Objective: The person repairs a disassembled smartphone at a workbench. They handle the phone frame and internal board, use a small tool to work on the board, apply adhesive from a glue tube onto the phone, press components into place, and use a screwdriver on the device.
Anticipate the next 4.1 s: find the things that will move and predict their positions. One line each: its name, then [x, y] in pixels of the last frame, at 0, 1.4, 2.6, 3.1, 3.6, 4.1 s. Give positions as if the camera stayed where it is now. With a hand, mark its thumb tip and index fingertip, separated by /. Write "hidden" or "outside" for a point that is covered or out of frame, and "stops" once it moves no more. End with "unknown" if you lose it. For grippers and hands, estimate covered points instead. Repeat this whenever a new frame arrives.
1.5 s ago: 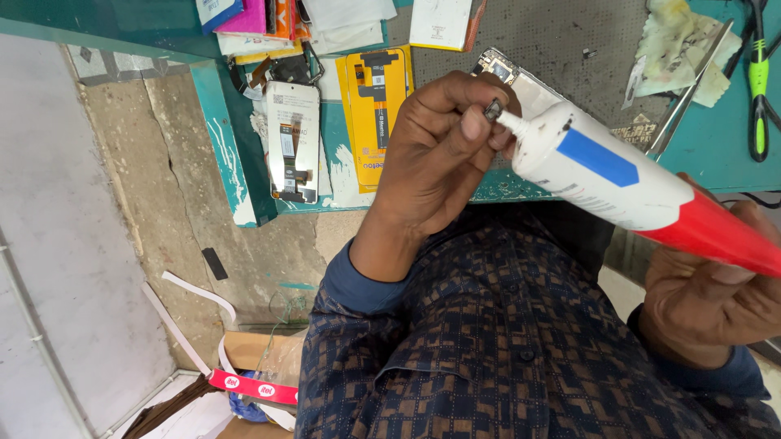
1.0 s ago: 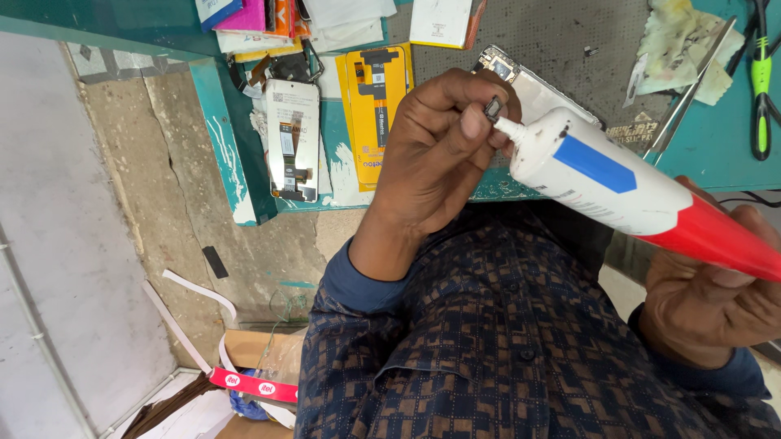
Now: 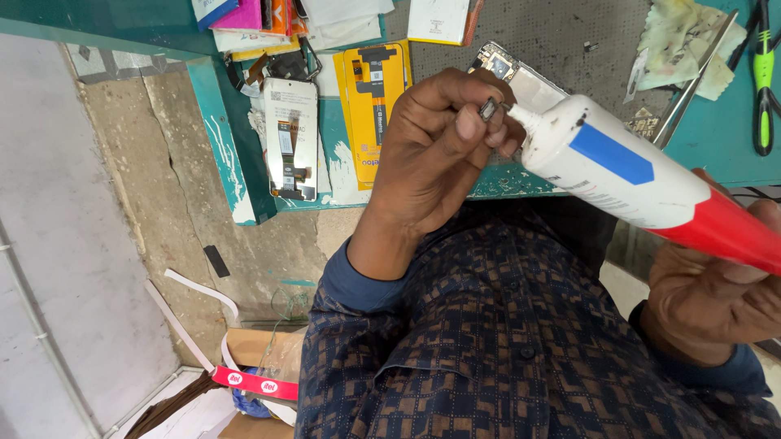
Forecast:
red and white glue tube: [649, 185] [637, 199] [773, 145] [763, 150] [760, 153] [754, 151]
left hand: [467, 118]/[484, 115] [472, 117]/[486, 117] [459, 74]/[472, 64] [470, 66]/[482, 55] [475, 57]/[495, 40] [481, 60]/[483, 39]
right hand: [740, 261]/[753, 212] [728, 264]/[742, 218] outside outside outside/[780, 221] outside

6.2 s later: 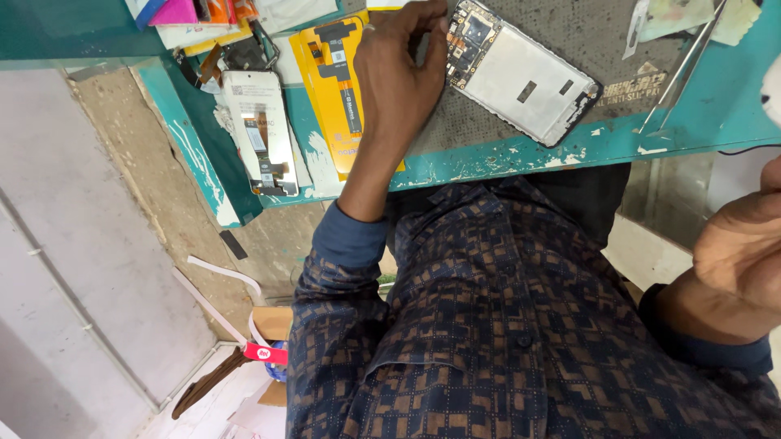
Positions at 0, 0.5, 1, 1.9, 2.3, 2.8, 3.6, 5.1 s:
red and white glue tube: hidden hidden hidden [767, 100] [768, 100] [770, 102] [505, 129] [243, 183]
left hand: [443, 26]/[440, 7] [449, 34]/[447, 25] [453, 15]/[444, 5] [433, 70]/[445, 15] [421, 56]/[448, 17] [429, 67]/[445, 24] [448, 198]/[393, 85] [245, 175]/[236, 150]

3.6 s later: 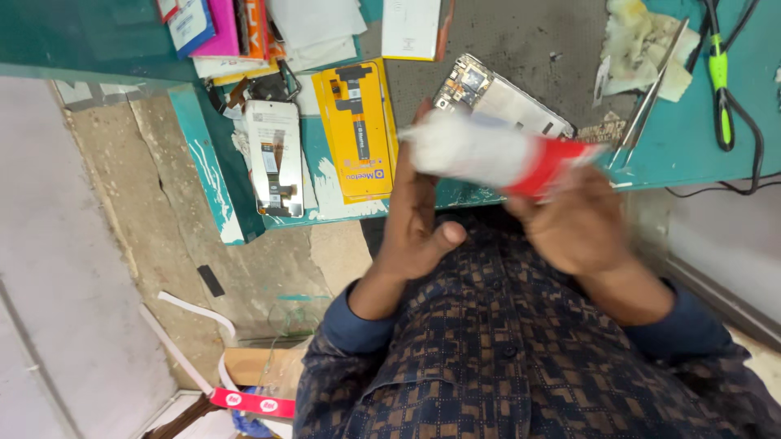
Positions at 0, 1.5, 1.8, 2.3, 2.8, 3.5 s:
red and white glue tube: [500, 156] [263, 194] [244, 202] [273, 177] [304, 166] [276, 210]
left hand: [461, 200]/[415, 108] [267, 185]/[258, 164] [250, 188]/[242, 166] [277, 166]/[270, 145] [310, 158]/[303, 135] [281, 201]/[272, 180]
right hand: [576, 179]/[553, 164] [687, 107]/[704, 101] [627, 114]/[646, 107] [720, 77]/[718, 86] outside [636, 51]/[668, 33]

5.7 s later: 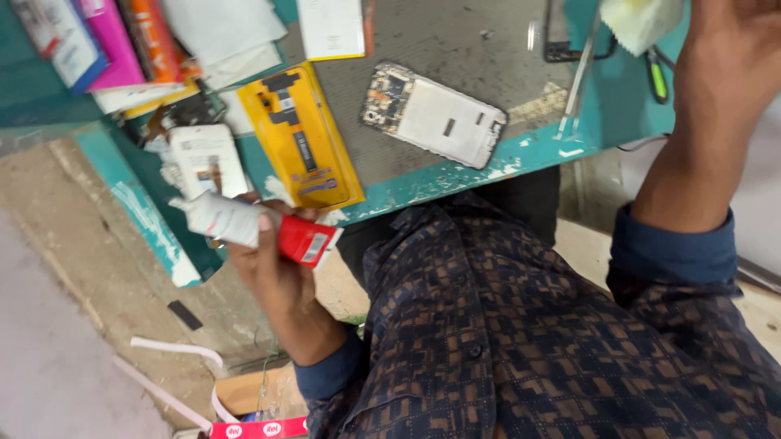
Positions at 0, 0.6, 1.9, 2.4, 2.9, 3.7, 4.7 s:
red and white glue tube: [259, 228] [392, 168] [565, 91] [570, 94] [638, 73] [451, 144] [369, 174]
yellow screen packages: [300, 139] [300, 139] [276, 132] [206, 150] [308, 152] [304, 146] [304, 146]
stained cleaning cloth: [641, 19] [570, 6] stops
left hand: [267, 218]/[252, 195] [421, 183]/[397, 131] [314, 168]/[246, 120] [189, 152]/[165, 86] [345, 189]/[286, 142] [395, 190]/[346, 146] [370, 181]/[353, 144]
right hand: [683, 5]/outside [425, 233]/[410, 164] [497, 157]/[527, 106] [500, 157]/[531, 106] [554, 130]/[606, 74] [439, 196]/[452, 143] [573, 21]/outside

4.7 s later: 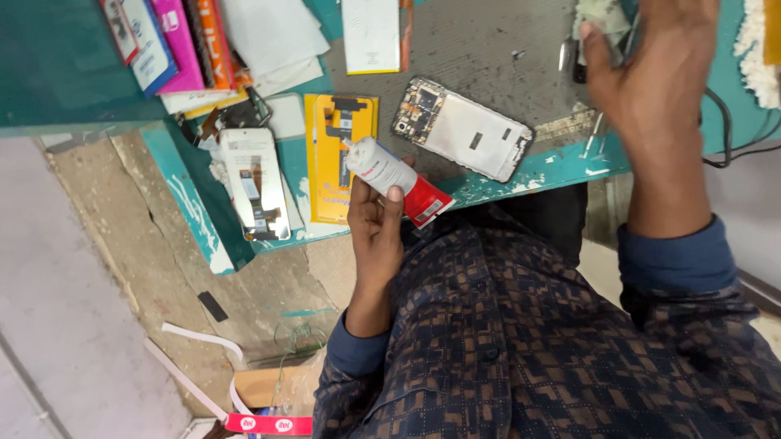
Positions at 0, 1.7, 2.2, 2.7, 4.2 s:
red and white glue tube: [395, 180] [376, 190] [365, 194] [361, 197] [384, 187]
stained cleaning cloth: [600, 22] hidden [534, 26] stops
left hand: [396, 188]/[383, 152] [380, 198]/[361, 163] [367, 202]/[357, 173] [363, 205]/[353, 177] [387, 199]/[383, 165]

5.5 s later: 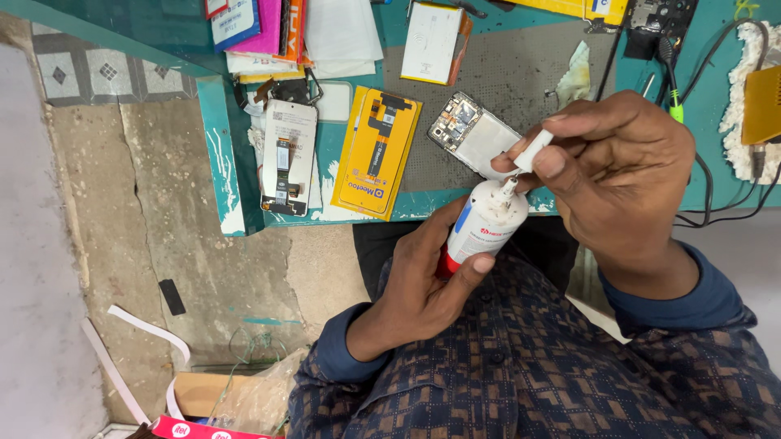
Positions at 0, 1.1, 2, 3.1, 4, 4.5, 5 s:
red and white glue tube: [484, 226] [471, 224] [459, 202] [383, 43] [356, 63] stops
white glue cap: [533, 150] [509, 147] [482, 133] hidden hidden hidden hidden
left hand: [494, 259]/[483, 198] [478, 256]/[469, 193] [470, 219]/[451, 168] [384, 58]/[367, 30] [415, 133]/[404, 113] [445, 122]/[454, 115] [442, 129]/[450, 118]
right hand: [552, 155]/[554, 136] [526, 149]/[525, 127] [469, 154]/[485, 145] [494, 176]/[517, 136] [457, 159]/[455, 105] [465, 163]/[486, 106] [460, 173]/[458, 113]

